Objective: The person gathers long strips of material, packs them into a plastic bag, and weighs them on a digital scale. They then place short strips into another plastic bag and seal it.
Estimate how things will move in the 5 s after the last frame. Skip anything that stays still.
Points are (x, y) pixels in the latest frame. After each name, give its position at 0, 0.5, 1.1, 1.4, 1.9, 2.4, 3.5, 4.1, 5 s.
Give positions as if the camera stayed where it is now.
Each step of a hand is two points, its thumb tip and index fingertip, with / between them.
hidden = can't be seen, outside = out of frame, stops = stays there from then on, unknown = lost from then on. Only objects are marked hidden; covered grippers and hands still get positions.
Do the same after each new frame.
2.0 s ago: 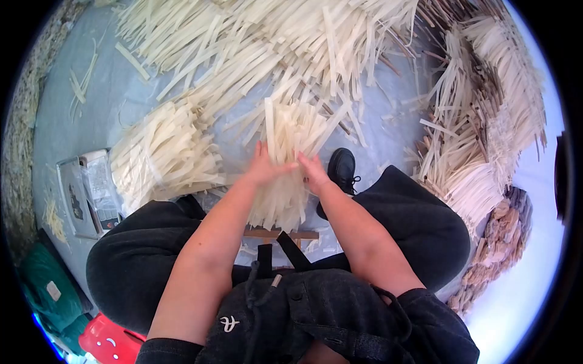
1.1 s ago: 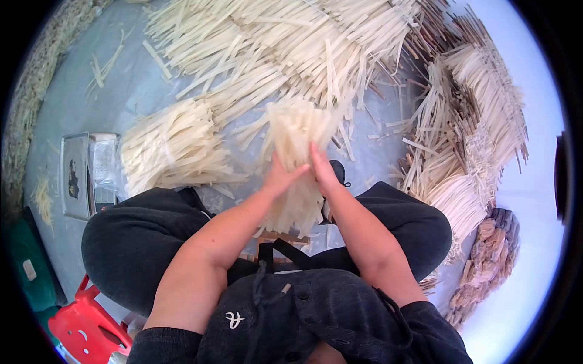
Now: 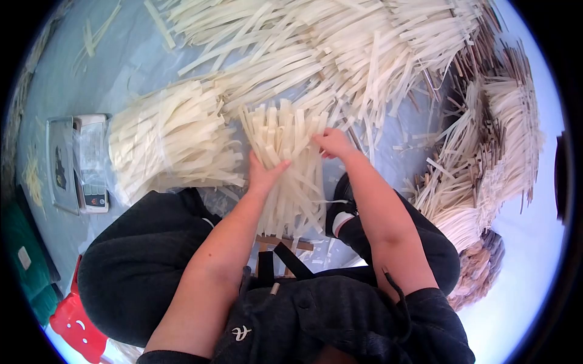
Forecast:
bundle of pale flat strips: (287, 166) (289, 164) (288, 165) (289, 169) (295, 171) (298, 175) (297, 162) (300, 163) (282, 164)
left hand: (288, 163)/(258, 147) (290, 166)/(263, 149) (285, 159)/(261, 147) (287, 158)/(262, 144) (296, 169)/(267, 142) (293, 169)/(265, 146) (299, 154)/(269, 144) (298, 159)/(269, 146) (279, 149)/(270, 146)
right hand: (310, 137)/(317, 140) (320, 98)/(324, 103) (309, 103)/(311, 95) (288, 95)/(297, 79) (265, 110)/(277, 106) (338, 146)/(340, 151) (294, 176)/(317, 138) (302, 165)/(332, 138) (288, 171)/(289, 154)

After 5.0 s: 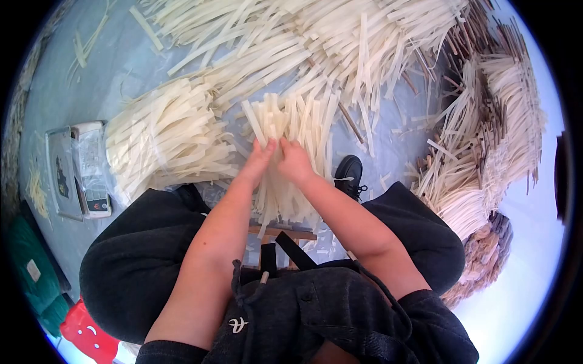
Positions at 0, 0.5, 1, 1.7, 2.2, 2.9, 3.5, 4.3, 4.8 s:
bundle of pale flat strips: (276, 153) (265, 160) (271, 161) (268, 174) (232, 179) (354, 253) (394, 275) (396, 271) (385, 293)
left hand: (271, 138)/(263, 136) (269, 137)/(263, 139) (276, 144)/(271, 140) (277, 160)/(265, 143) (226, 146)/(216, 100) (393, 234)/(379, 196) (433, 261)/(432, 221) (442, 277)/(450, 222) (439, 283)/(445, 222)
right hand: (283, 159)/(283, 143) (274, 158)/(268, 145) (279, 145)/(276, 140) (299, 180)/(296, 173) (333, 163)/(331, 160) (368, 271)/(381, 201) (493, 231)/(491, 163) (481, 203)/(452, 108) (455, 265)/(422, 193)

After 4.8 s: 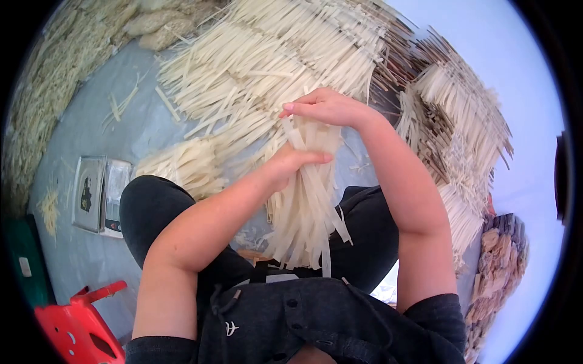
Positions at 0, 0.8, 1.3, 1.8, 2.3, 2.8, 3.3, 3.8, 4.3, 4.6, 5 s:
bundle of pale flat strips: (308, 185) (282, 137) (278, 135) (270, 130) (268, 137) (259, 156) (255, 171) (248, 153) (232, 128) (200, 143) (190, 172)
clear plastic bag of strips: (180, 167) (180, 167) (180, 167) (180, 167) (180, 167) (180, 167) (180, 167) (180, 167) (180, 167) (166, 176) (156, 170)
left hand: (330, 156)/(326, 137) (293, 104)/(281, 91) (289, 103)/(266, 84) (266, 96)/(251, 91) (272, 104)/(256, 97) (210, 59)/(217, 54) (212, 79)/(219, 76) (201, 62)/(205, 52) (164, 133)/(163, 139) (179, 176)/(172, 172) (154, 169)/(155, 169)
right hand: (288, 111)/(286, 115) (266, 151)/(282, 115) (269, 155)/(289, 109) (276, 155)/(279, 107) (258, 163)/(275, 118) (255, 179)/(240, 158) (245, 185)/(230, 165) (236, 158)/(225, 140) (222, 132)/(226, 114) (199, 152)/(198, 123) (212, 176)/(195, 158)

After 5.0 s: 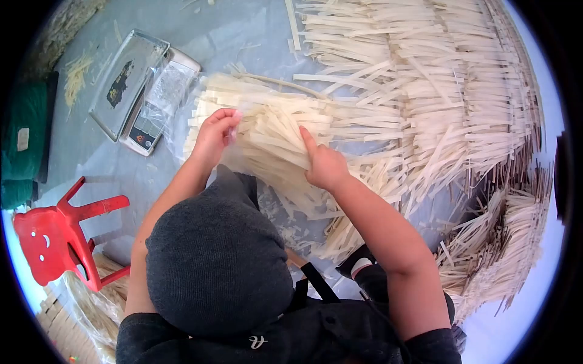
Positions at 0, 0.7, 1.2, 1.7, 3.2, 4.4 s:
bundle of pale flat strips: (287, 146) (309, 146) (304, 143) (289, 143) hidden hidden
clear plastic bag of strips: (241, 127) (250, 130) (267, 135) (248, 137) (223, 143) (133, 96)
left hand: (236, 116)/(238, 114) (256, 124)/(254, 121) (267, 132)/(265, 128) (280, 142)/(283, 134) (182, 139)/(187, 143) (134, 120)/(158, 99)
right hand: (313, 172)/(305, 130) (272, 147)/(262, 112) (353, 125)/(352, 130) (320, 119)/(322, 116) (239, 138)/(233, 136) (75, 107)/(77, 104)

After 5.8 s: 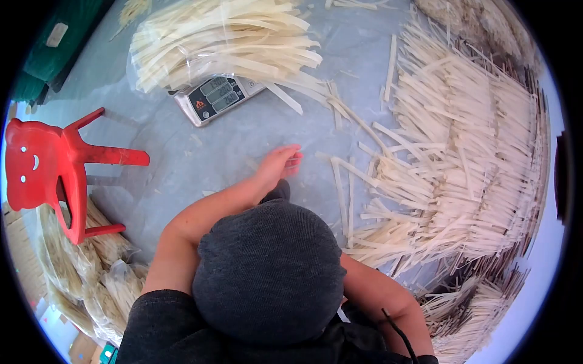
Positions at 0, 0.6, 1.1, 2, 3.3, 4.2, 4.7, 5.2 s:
bundle of pale flat strips: (387, 237) (387, 237) (387, 237) (370, 256) (404, 259) (458, 307) (439, 298) (422, 323)
left hand: (293, 150)/(299, 148) (306, 76)/(314, 75) (317, 153)/(320, 154) (359, 249)/(371, 225) (418, 267)/(417, 249) (477, 298)/(487, 263) (482, 276)/(479, 243) (486, 291)/(486, 272)
right hand: (292, 227)/(283, 211) (307, 229)/(294, 219) (388, 258)/(390, 257) (396, 231)/(400, 221) (414, 270)/(419, 258) (397, 285)/(401, 276) (447, 297)/(441, 279) (460, 328)/(464, 309)

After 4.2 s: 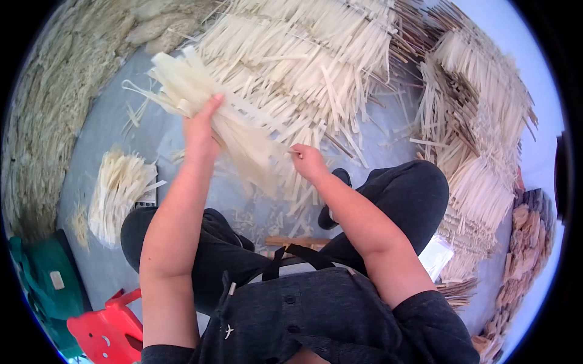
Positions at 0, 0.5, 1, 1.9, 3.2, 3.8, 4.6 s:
bundle of pale flat strips: (219, 118) (194, 144) (223, 161) (254, 185) (258, 191) (255, 185) (221, 160)
left hand: (222, 96)/(208, 88) (183, 108)/(186, 105) (191, 100)/(203, 93) (269, 141)/(282, 141) (261, 140)/(278, 139) (253, 132)/(271, 132) (232, 111)/(234, 102)
right hand: (294, 160)/(289, 153) (289, 111)/(286, 115) (263, 105)/(246, 104) (229, 73)/(238, 45) (260, 151)/(282, 135) (245, 151)/(255, 152) (229, 84)/(232, 57)

